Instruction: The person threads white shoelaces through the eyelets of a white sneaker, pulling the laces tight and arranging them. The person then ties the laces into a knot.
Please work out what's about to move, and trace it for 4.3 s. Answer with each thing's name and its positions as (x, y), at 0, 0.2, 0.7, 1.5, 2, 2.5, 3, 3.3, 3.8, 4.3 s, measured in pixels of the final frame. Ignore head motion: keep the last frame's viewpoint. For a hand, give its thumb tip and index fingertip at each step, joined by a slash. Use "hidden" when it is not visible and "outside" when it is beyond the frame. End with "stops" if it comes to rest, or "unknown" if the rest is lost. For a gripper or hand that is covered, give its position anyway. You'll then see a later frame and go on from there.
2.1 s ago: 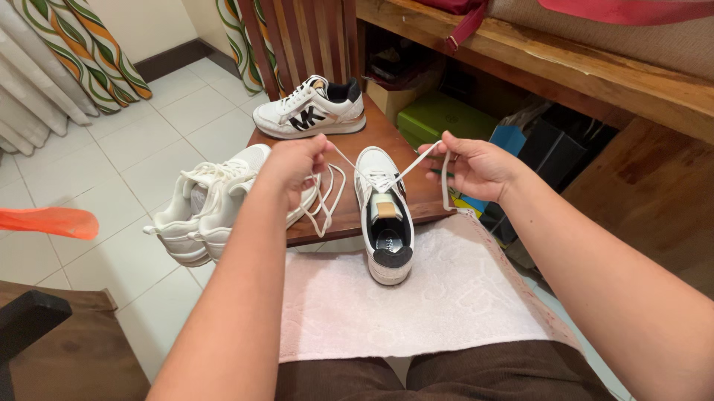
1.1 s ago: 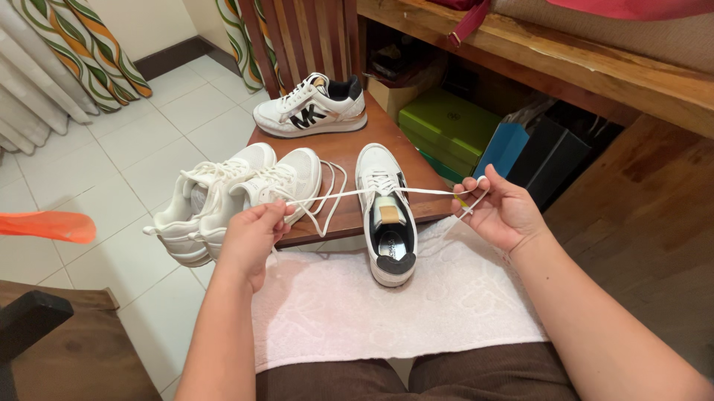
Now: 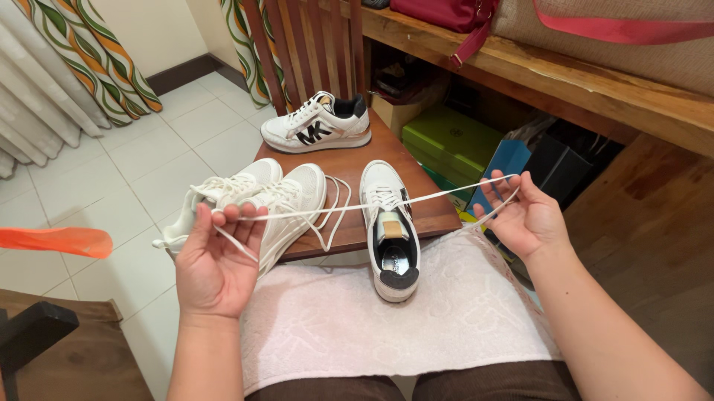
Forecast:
white shoelace: (386, 203) (387, 200) (387, 201) (390, 202) (417, 213) (424, 213) (391, 206) (398, 200) (398, 198) (388, 200)
left hand: (197, 204)/(213, 224) (198, 206)/(215, 228) (203, 199)/(220, 226) (287, 214)/(262, 218) (422, 194)/(401, 217) (428, 223)/(424, 208) (386, 194)/(379, 193) (399, 184)/(397, 183) (394, 211)/(388, 212) (395, 230)/(393, 225)
right hand: (526, 171)/(518, 183) (530, 171)/(521, 181) (533, 168)/(524, 175) (484, 164)/(481, 175) (438, 209)/(438, 227) (438, 211)/(436, 228) (399, 219)/(403, 208) (407, 217)/(406, 207) stops

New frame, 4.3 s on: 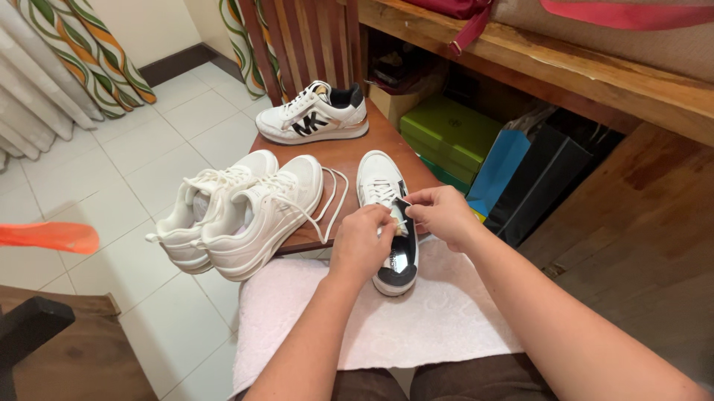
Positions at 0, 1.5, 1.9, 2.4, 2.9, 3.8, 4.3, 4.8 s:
white shoelace: (385, 194) (401, 198) (400, 195) (417, 189) (420, 198) (417, 199) (405, 204) (388, 193)
left hand: (392, 224)/(390, 219) (391, 211)/(385, 205) (384, 193)/(382, 189) (392, 196)/(384, 201) (396, 194)/(381, 182) (396, 208)/(394, 187) (377, 209)/(388, 197) (370, 206)/(371, 183)
right hand: (408, 210)/(402, 203) (408, 209)/(401, 205) (403, 193)/(402, 197) (480, 178)/(476, 184) (494, 193)/(494, 196) (476, 213)/(480, 224) (417, 203)/(419, 211) (389, 217)/(403, 200)

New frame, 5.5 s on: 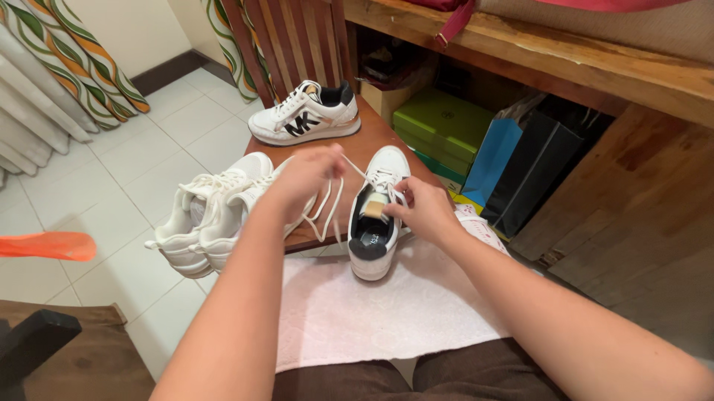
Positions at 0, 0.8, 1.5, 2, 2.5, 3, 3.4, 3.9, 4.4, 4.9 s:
white shoelace: (370, 180) (348, 184) (369, 180) (361, 182) (362, 183) (360, 182) (356, 180) (337, 182) (361, 183) (361, 188)
left hand: (337, 150)/(341, 172) (327, 183)/(324, 184) (355, 184)/(351, 183) (346, 189)/(347, 185) (343, 193)/(345, 189) (342, 192)/(342, 189) (348, 178)/(350, 187) (238, 153)/(240, 158) (328, 177)/(328, 176) (304, 193)/(306, 196)
right hand: (387, 212)/(401, 192) (354, 175)/(346, 175) (379, 179)/(382, 178) (366, 184)/(369, 183) (362, 190)/(366, 189) (359, 191)/(363, 191) (357, 186)/(362, 188) (366, 188)/(370, 197) (374, 194)/(381, 170) (385, 193)/(393, 186)

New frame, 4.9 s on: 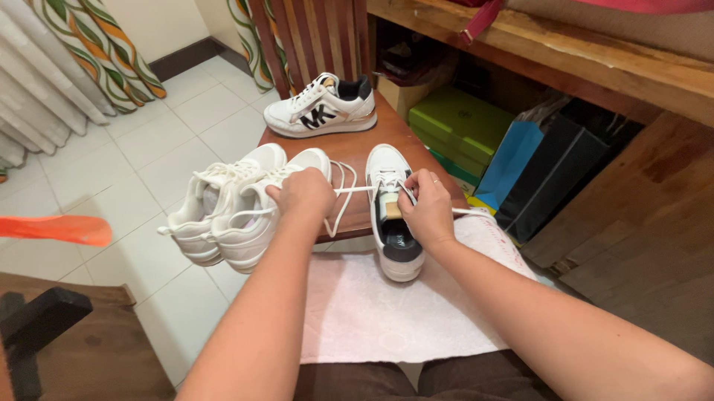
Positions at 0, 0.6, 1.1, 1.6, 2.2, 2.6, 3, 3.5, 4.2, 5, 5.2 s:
white shoelace: (379, 186) (396, 187) (393, 187) (388, 185) (392, 186) (393, 185) (393, 185) (376, 183) (379, 184) (402, 183) (402, 184)
left hand: (322, 188)/(323, 191) (386, 189)/(372, 197) (361, 188)/(365, 195) (381, 198)/(372, 197) (381, 201)/(377, 204) (381, 200)/(376, 203) (367, 194)/(368, 199) (227, 110)/(250, 129) (355, 150)/(356, 145) (402, 191)/(397, 190) (400, 191)/(396, 190)
right hand: (403, 193)/(413, 187) (397, 206)/(422, 210) (399, 205)/(413, 191) (412, 186)/(407, 188) (414, 184)/(412, 190) (412, 184)/(410, 193) (394, 203)/(413, 192) (399, 202)/(414, 193) (404, 198)/(414, 195) (410, 195)/(410, 188) (412, 188)/(410, 188)

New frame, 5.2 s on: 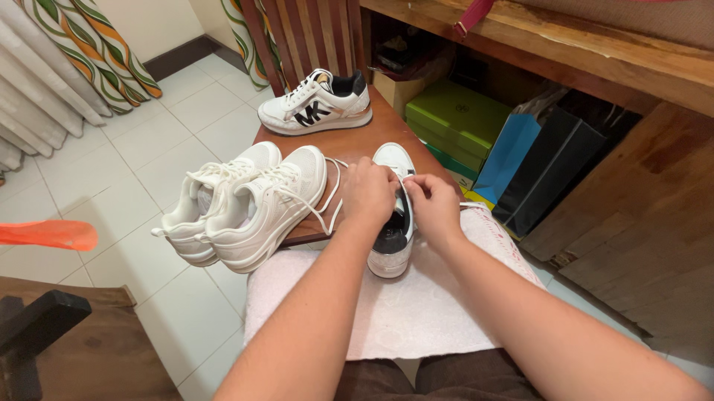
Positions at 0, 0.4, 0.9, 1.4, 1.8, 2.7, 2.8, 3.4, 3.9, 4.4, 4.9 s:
white sneaker with black heel: (394, 215) (391, 209) (391, 209) (390, 209) (393, 209) (391, 207) (391, 208) (394, 211) (389, 209) (382, 215) (377, 215)
white shoelace: (398, 178) (405, 179) (408, 182) (414, 184) (394, 180) (389, 177) (391, 177) (408, 181) (422, 187) (406, 189) (393, 190)
left hand: (396, 185)/(392, 184) (400, 182)/(386, 180) (400, 153)/(386, 168) (389, 149)/(382, 162) (386, 195)/(357, 165) (379, 199)/(375, 179) (381, 202)/(371, 177) (382, 203)/(380, 175) (365, 185)/(366, 177) (365, 179)/(362, 176) (362, 178)/(360, 176)
right hand: (408, 182)/(407, 181) (428, 172)/(424, 178) (447, 177)/(436, 187) (475, 184)/(474, 185) (415, 185)/(420, 199) (404, 166)/(406, 182) (409, 165)/(416, 171) (512, 126)/(506, 128) (568, 89)/(554, 89) (399, 162)/(396, 160) (385, 174)/(387, 174)

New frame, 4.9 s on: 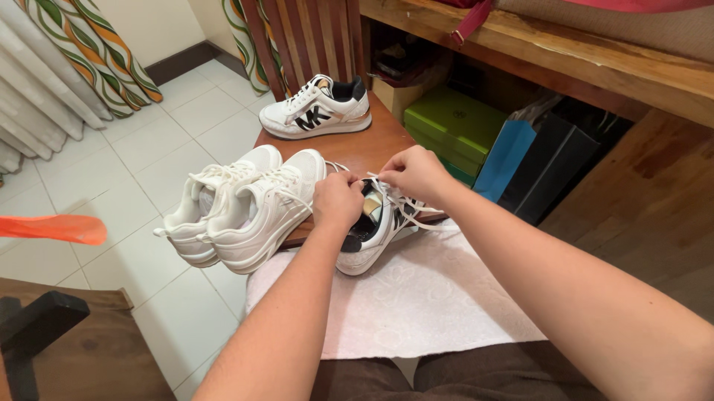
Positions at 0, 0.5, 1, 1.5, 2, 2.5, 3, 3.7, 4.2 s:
white shoelace: (390, 194) (368, 184) (360, 181) (345, 176) (370, 185) (374, 185) (363, 185) stops
left hand: (361, 183)/(358, 181) (359, 182)/(356, 181) (346, 169)/(341, 175) (196, 136)/(194, 143) (358, 180)/(358, 181) (357, 177)/(349, 182) (351, 181)/(350, 191) (333, 185)/(344, 197) (338, 209)/(353, 219)
right hand: (383, 178)/(385, 179) (374, 183)/(378, 182) (366, 185)/(376, 198) (373, 178)/(378, 191) (371, 182)/(374, 194) (371, 186)/(375, 200) (370, 189)/(373, 195) (388, 195)/(398, 184) (384, 196)/(391, 189)

